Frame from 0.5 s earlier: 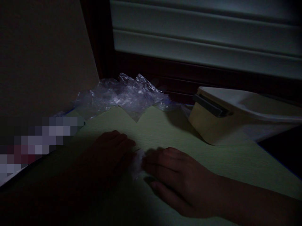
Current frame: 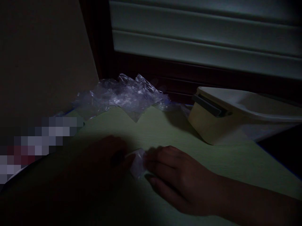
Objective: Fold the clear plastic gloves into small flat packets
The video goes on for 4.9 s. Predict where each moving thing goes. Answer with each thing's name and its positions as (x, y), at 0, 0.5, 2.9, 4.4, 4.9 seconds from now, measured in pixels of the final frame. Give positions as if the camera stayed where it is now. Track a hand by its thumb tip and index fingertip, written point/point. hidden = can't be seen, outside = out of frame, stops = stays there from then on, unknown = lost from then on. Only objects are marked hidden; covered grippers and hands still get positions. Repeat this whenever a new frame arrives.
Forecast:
clear plastic glove: (138, 163) (139, 159) (151, 159) (200, 94) (210, 97)
left hand: (133, 152)/(124, 161) (138, 152)/(130, 152) (141, 153)/(135, 154) unknown
right hand: (152, 179)/(145, 177) (151, 170)/(145, 169) (155, 152)/(158, 154) (215, 90)/(207, 87) (210, 93)/(208, 91)

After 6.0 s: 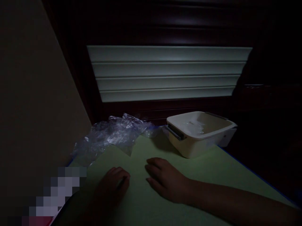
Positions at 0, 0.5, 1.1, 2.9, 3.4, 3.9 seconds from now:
clear plastic glove: hidden hidden (125, 134) (152, 202) (152, 203) (152, 192)
left hand: (127, 176)/(129, 181) (128, 163)/(128, 169) (128, 137)/(125, 134) (132, 169)/(136, 176) (131, 166)/(134, 169) (131, 164)/(131, 175)
right hand: (148, 180)/(144, 169) (150, 180)/(145, 172) (150, 181)/(147, 175) (149, 167)/(153, 179) (150, 175)/(155, 183) (152, 167)/(156, 170)

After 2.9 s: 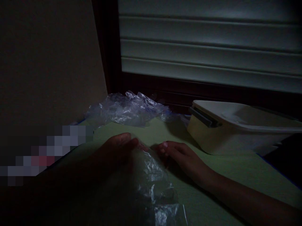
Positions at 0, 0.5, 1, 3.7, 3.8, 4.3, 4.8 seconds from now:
clear plastic glove: (153, 182) (154, 182) (156, 172) (157, 153) (157, 158) (161, 166) (161, 169)
left hand: (138, 139)/(141, 150) (138, 134)/(140, 142) (138, 133)/(135, 146) (134, 136)/(130, 139) (136, 138)/(127, 135) (132, 140)/(123, 120) (139, 162)/(143, 149)
right hand: (160, 142)/(159, 159) (160, 149)/(162, 164) (163, 144)/(166, 151) (174, 134)/(179, 133) (173, 134)/(178, 131) (171, 139)/(174, 134) (176, 138)/(175, 134)

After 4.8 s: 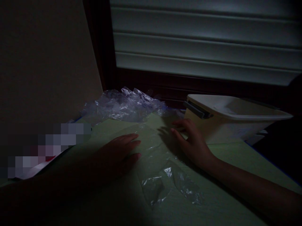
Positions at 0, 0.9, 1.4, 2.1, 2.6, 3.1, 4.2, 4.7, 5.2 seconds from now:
clear plastic glove: (158, 160) (150, 154) (152, 156) (152, 154) (149, 156) (152, 157) stops
left hand: (138, 155)/(141, 143) (135, 150)/(133, 136) (138, 153)/(136, 138) (138, 154)/(136, 138) (138, 151)/(137, 139) (137, 154)/(139, 142) (131, 148)/(139, 141) (136, 155)/(137, 160) (137, 151)/(133, 157)
right hand: (171, 131)/(171, 127) (153, 168)/(159, 166) (160, 151)/(154, 137) (162, 145)/(166, 131) (154, 171)/(148, 148) (156, 168)/(150, 157) (153, 166)/(154, 178) (155, 148)/(156, 158) (165, 151)/(159, 142)

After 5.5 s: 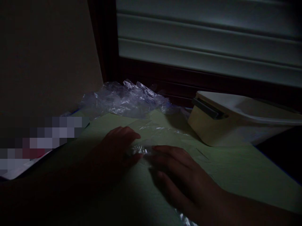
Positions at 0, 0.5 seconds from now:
left hand: (136, 148)/(140, 142) (145, 161)/(143, 168)
right hand: (160, 173)/(147, 160) (155, 179)/(148, 170)

